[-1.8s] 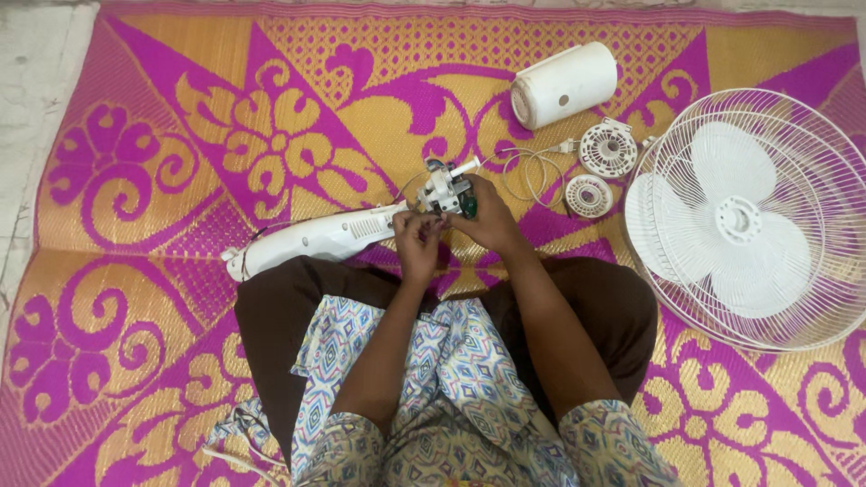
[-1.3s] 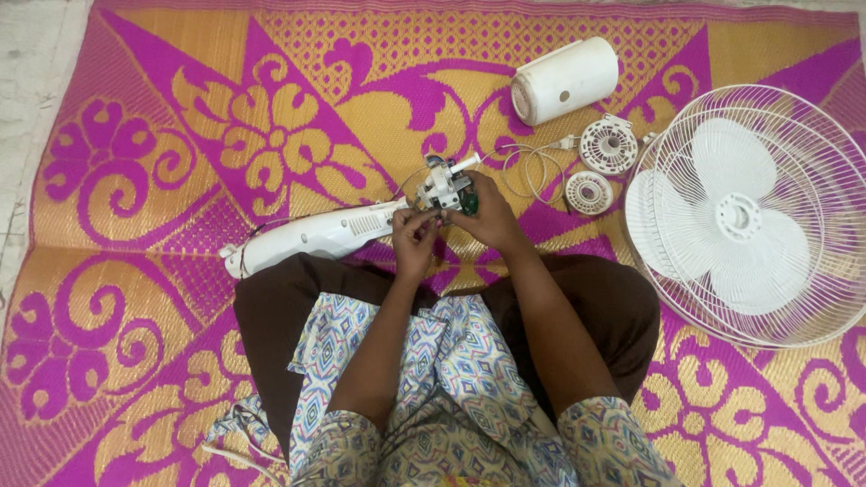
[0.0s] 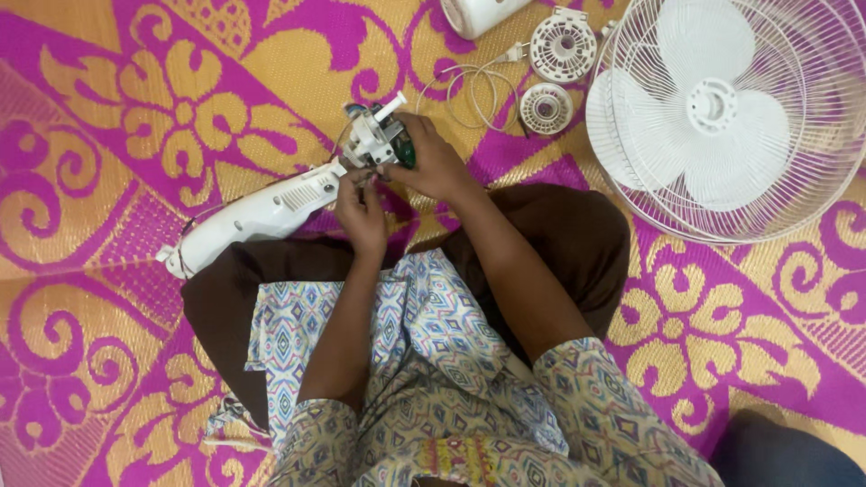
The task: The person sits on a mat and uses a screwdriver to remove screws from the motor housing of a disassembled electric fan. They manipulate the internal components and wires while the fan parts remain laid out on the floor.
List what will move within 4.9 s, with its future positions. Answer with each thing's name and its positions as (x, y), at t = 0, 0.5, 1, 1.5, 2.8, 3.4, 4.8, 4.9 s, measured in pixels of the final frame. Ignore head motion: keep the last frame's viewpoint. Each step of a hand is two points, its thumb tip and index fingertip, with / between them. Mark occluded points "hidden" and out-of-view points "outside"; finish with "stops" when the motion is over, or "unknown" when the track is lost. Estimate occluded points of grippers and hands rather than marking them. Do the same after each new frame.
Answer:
white fan stand with exposed motor: (298, 198) (303, 193) (316, 184) (299, 191) (290, 204) (280, 206) stops
green-handled screwdriver: (405, 152) (402, 155) (396, 157) (395, 158) (409, 176) (434, 169) (409, 146) (408, 149)
small dark screw: (363, 181) (358, 188) (310, 160) (525, 138) hidden hidden hidden hidden
left hand: (368, 180)/(368, 174) (367, 180)/(365, 178) (294, 160)/(282, 156) (530, 121)/(518, 120) (392, 204)/(348, 152) (393, 205)/(347, 154) (398, 205)/(354, 157) (398, 205)/(354, 158)
right hand: (385, 172)/(399, 114) (380, 173)/(397, 116) (375, 176)/(393, 118) (372, 176)/(395, 117) (385, 193)/(403, 139) (420, 182)/(425, 146) (429, 127)/(433, 138) (423, 130)/(428, 142)

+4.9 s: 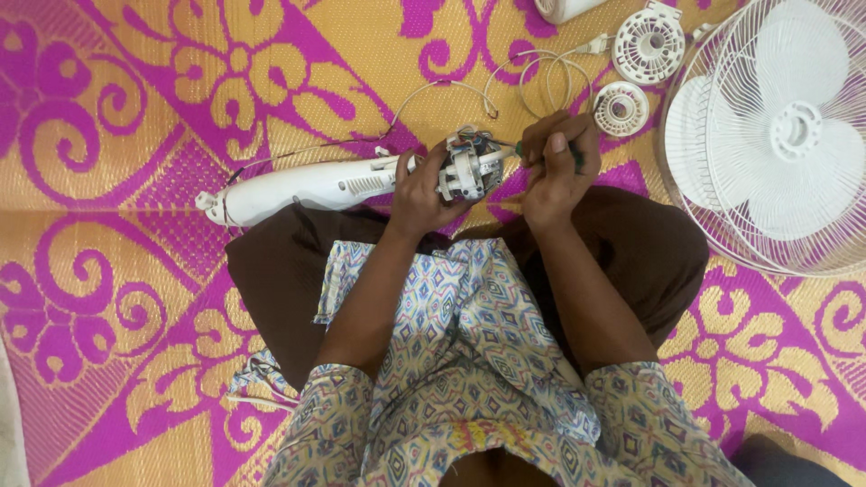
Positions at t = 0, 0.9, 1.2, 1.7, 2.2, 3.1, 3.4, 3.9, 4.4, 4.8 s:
green-handled screwdriver: (533, 149) (539, 169) (526, 167) (505, 148) (519, 151) (520, 152) (516, 147) (525, 149) (518, 153) (520, 153)
right hand: (560, 133)/(554, 143) (528, 152)/(528, 160) (509, 165)/(512, 173) (484, 173)/(496, 162) (497, 134)/(528, 132) (492, 157)/(516, 151) (547, 121)/(529, 145) (542, 138)/(534, 137) (548, 140)/(554, 143) (551, 140)/(555, 141)

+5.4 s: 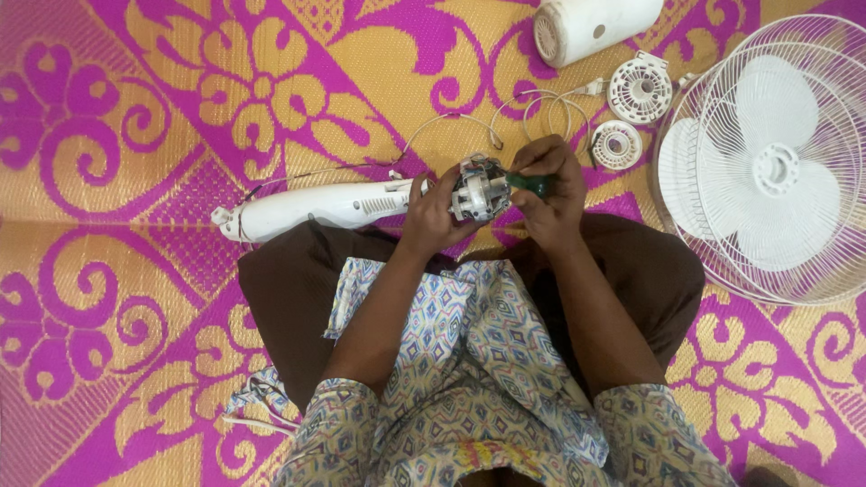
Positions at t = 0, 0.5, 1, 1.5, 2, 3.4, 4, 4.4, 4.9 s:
green-handled screwdriver: (525, 181) (522, 179) (534, 170) (528, 168) (541, 173) (535, 170) (540, 164) (547, 168) (548, 166)
right hand: (516, 196)/(528, 174) (553, 165)/(520, 159) (553, 166)/(563, 150) (550, 180)/(528, 157) (558, 181)/(558, 154) (549, 174)/(555, 158) (587, 164)/(554, 150) (584, 179)/(570, 159) (583, 178)/(572, 167)

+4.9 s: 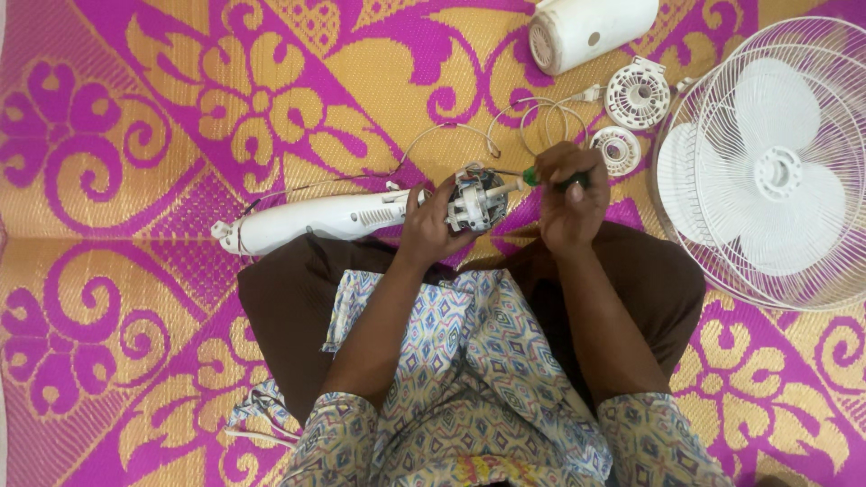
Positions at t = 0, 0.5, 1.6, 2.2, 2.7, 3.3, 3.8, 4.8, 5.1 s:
green-handled screwdriver: (539, 176) (545, 191) (515, 183) (513, 166) (523, 165) (516, 171) (524, 172) (540, 183) (534, 184)
right hand: (574, 187)/(563, 176) (573, 214)/(557, 218) (485, 195)/(523, 175) (525, 166)/(516, 142) (543, 160)/(530, 144) (551, 165)/(515, 159) (536, 177)/(517, 163) (577, 175)/(550, 190) (565, 181)/(546, 198)

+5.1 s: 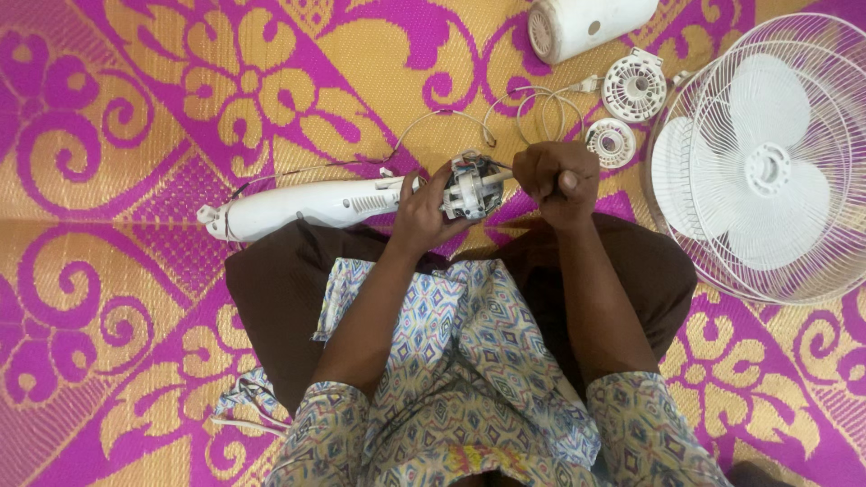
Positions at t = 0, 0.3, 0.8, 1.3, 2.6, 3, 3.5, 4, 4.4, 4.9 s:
green-handled screwdriver: (539, 177) (541, 178) (513, 174) (526, 158) (518, 161) (511, 153) (507, 144) (518, 148) (535, 154) (534, 157)
right hand: (572, 176)/(549, 192) (570, 173)/(550, 195) (491, 190)/(512, 164) (559, 145)/(524, 140) (528, 168)/(526, 139) (528, 155)/(514, 126) (489, 145)/(512, 127) (556, 135)/(526, 121) (582, 133)/(543, 135) (571, 137)/(532, 146)

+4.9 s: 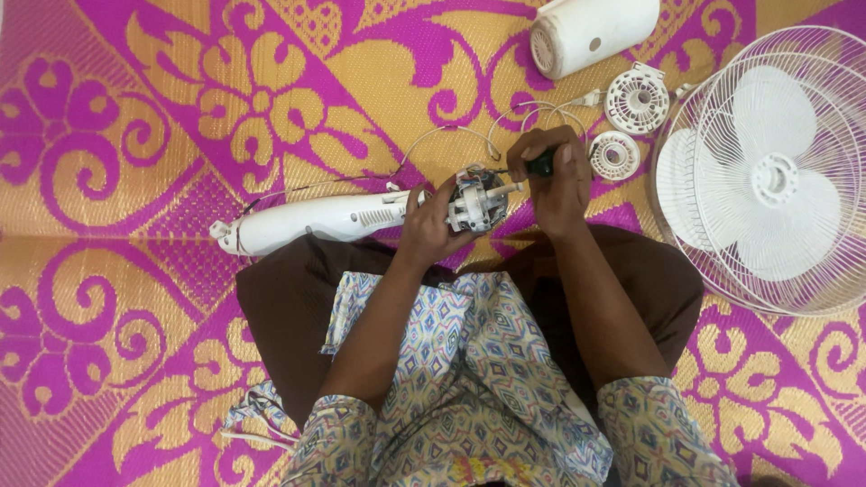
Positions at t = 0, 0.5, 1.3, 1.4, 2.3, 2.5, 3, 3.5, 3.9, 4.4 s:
white fan stand with exposed motor: (368, 214) (367, 214) (367, 215) (368, 214) (369, 214) (371, 213) (369, 213) (372, 210) (353, 204) (351, 206)
green-handled screwdriver: (536, 165) (533, 169) (547, 146) (561, 143) (518, 164) (517, 165) (517, 170) (519, 190) (504, 174) (503, 187)
left hand: (483, 233)/(450, 178) (483, 231)/(451, 178) (483, 233)/(451, 181) (482, 232)/(450, 180) (482, 237)/(454, 182) (483, 235)/(454, 185) (479, 235)/(453, 183) (479, 230)/(455, 191) (455, 201)/(442, 177) (442, 190)/(446, 185)
right hand: (571, 145)/(534, 155) (567, 149)/(529, 160) (612, 120)/(578, 111) (643, 111)/(600, 105) (502, 185)/(493, 171) (499, 183)/(493, 173) (500, 178)/(496, 169) (492, 199)/(504, 196) (481, 182)/(488, 166) (490, 204)/(494, 185)

